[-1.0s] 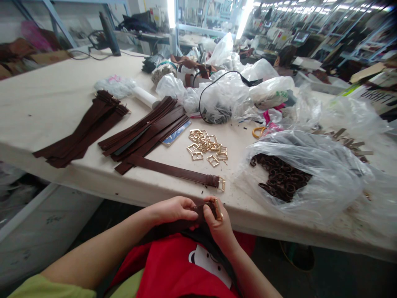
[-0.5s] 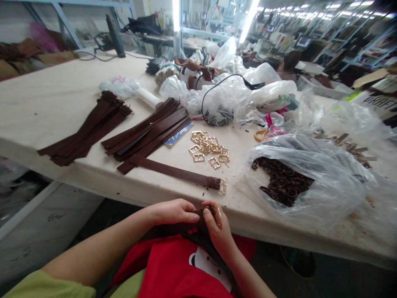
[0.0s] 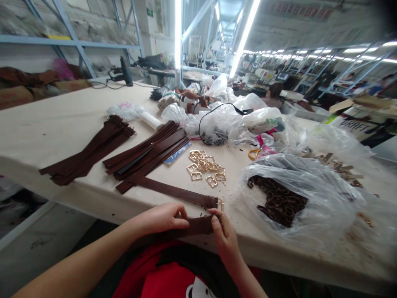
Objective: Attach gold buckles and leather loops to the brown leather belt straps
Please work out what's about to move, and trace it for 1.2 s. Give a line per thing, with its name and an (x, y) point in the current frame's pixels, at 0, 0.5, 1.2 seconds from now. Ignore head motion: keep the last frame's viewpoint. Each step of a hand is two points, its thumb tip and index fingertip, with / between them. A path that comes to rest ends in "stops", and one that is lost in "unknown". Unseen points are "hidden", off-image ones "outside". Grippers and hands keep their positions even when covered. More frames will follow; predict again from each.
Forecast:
brown leather strap with gold buckle: (177, 229) (172, 194) (171, 192)
left hand: (186, 226)/(184, 223) (191, 191)/(187, 193) (157, 154)/(156, 150)
right hand: (213, 219)/(208, 213) (217, 202)/(218, 191) (209, 204)/(218, 190)

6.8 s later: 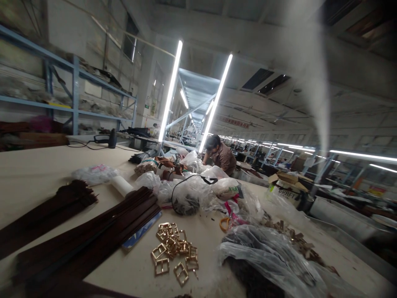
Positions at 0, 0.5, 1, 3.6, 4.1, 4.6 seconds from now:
right hand: (254, 287)/(252, 249) (260, 277)/(251, 253) outside unknown

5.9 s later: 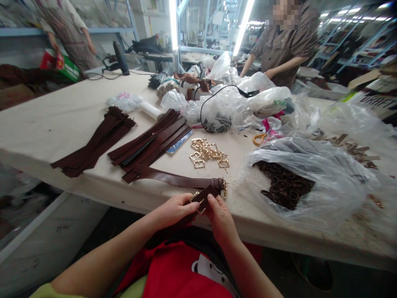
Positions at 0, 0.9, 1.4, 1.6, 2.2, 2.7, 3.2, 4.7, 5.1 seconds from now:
brown leather strap: (186, 213) (189, 212) (195, 209) (196, 211) (193, 200) (195, 209) (194, 210) (184, 229) (184, 230)
gold buckle: (198, 203) (199, 203) hidden hidden hidden (205, 200) (209, 207) (219, 209) (219, 210)
small brown leather loop: hidden hidden hidden (263, 192) (219, 195) (210, 198) hidden hidden hidden
left hand: (201, 206)/(201, 210) (207, 211)/(203, 215) (209, 208)/(209, 207) (208, 206)/(207, 206) (206, 199)/(205, 194) (208, 208)/(208, 197) (202, 206)/(206, 191) (206, 214)/(207, 215) (205, 219)/(205, 219)
right hand: (209, 196)/(203, 194) (208, 207)/(205, 204) (240, 203)/(236, 198) (266, 192)/(264, 192) (221, 193)/(219, 194) (211, 198)/(212, 192) (215, 200)/(209, 201) (209, 210)/(207, 208) (207, 210)/(206, 207)

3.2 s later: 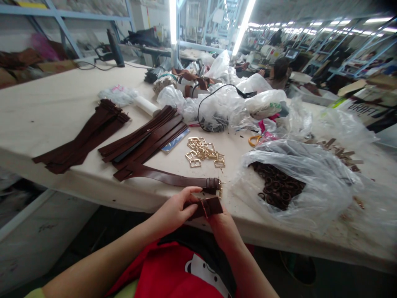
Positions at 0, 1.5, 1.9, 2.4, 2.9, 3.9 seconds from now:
brown leather strap: (189, 211) (178, 230) (178, 231) (179, 230) (179, 233) (179, 216)
gold buckle: (204, 208) (215, 209) (214, 211) (216, 211) (214, 216) (224, 211)
left hand: (198, 206)/(202, 191) (201, 215)/(202, 216) (200, 220)/(200, 219) (202, 219)/(199, 218) (200, 222)/(200, 221) (183, 218)/(179, 217)
right hand: (211, 200)/(204, 201) (204, 211)/(202, 208) (203, 210)/(202, 207) (205, 210)/(203, 209) (204, 214)/(204, 212) (214, 205)/(209, 199)

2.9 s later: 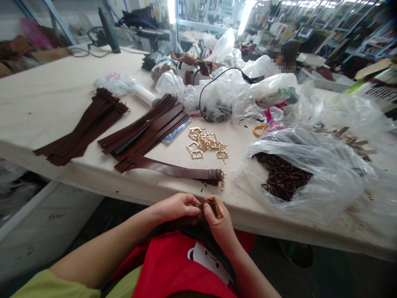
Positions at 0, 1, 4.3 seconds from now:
brown leather strap: (180, 223) (179, 207) hidden
gold buckle: (215, 207) (226, 202) hidden
left hand: (201, 213)/(201, 211) (183, 209)/(180, 208) (161, 134)/(154, 121)
right hand: (205, 205)/(205, 202) (215, 196)/(211, 190) (210, 182)/(211, 176)

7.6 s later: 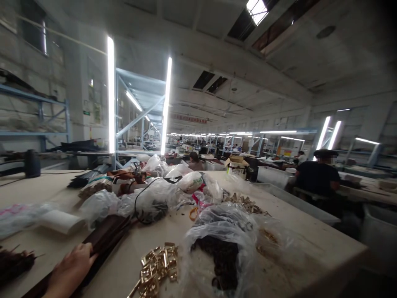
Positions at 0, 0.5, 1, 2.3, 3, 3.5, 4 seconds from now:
small brown leather loop: hidden hidden (217, 285) outside outside hidden hidden
left hand: (95, 252)/(92, 256) outside outside outside outside unknown

